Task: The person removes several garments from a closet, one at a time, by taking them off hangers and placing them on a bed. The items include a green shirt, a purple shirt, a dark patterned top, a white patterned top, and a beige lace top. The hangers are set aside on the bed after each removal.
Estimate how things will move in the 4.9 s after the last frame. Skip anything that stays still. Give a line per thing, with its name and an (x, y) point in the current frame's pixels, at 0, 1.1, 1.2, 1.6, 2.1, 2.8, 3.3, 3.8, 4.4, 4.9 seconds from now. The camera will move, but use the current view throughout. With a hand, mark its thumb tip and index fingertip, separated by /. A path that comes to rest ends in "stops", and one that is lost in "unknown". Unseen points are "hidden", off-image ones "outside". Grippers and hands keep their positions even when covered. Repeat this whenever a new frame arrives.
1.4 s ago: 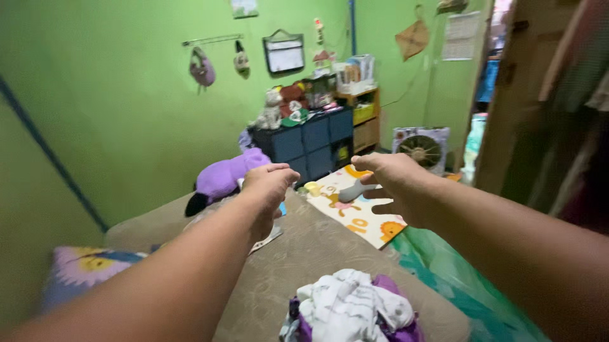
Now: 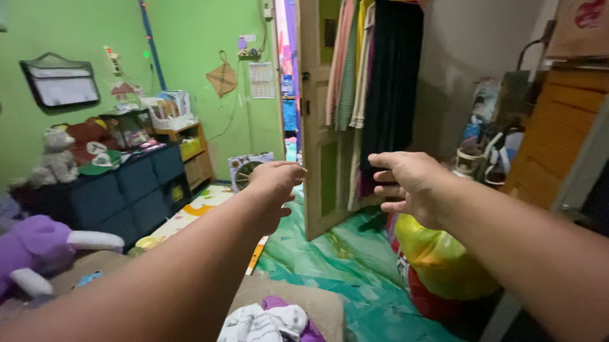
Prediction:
left hand: (304, 173)/(304, 168) (534, 177)/(534, 173) (581, 177)/(587, 179) outside outside unknown
right hand: (373, 158)/(377, 165) outside outside outside outside unknown

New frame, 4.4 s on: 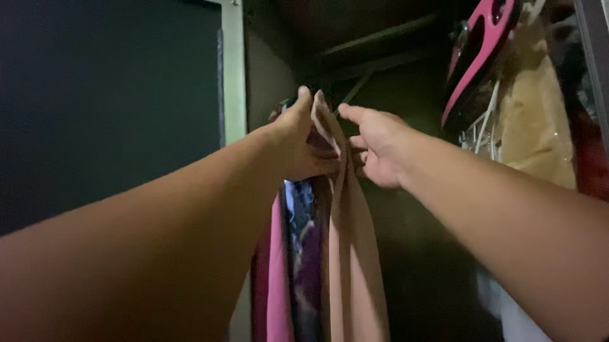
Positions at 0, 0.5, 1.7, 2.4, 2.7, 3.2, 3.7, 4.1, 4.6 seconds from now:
beige lace top: (352, 237) (378, 218) (367, 259) (370, 299) (375, 340) outside outside outside outside
gray plastic hanger: hidden hidden (327, 100) (343, 135) (357, 152) (336, 174) (304, 198) (303, 203) (257, 211)
left hand: (303, 85)/(334, 131) (335, 89)/(349, 112) (320, 116)/(346, 133) (332, 169)/(356, 183) (337, 193)/(363, 209) (289, 207)/(317, 226) (218, 236)/(246, 245) (185, 246)/(209, 253) (93, 272)/(131, 276)
right hand: (342, 105)/(334, 121) (350, 96)/(329, 116) (350, 112)/(338, 119) (360, 161)/(353, 159) (372, 184)/(363, 181) (340, 209)/(333, 208) (313, 228)/(309, 224) (329, 243)/(324, 240) (293, 263)/(310, 234)

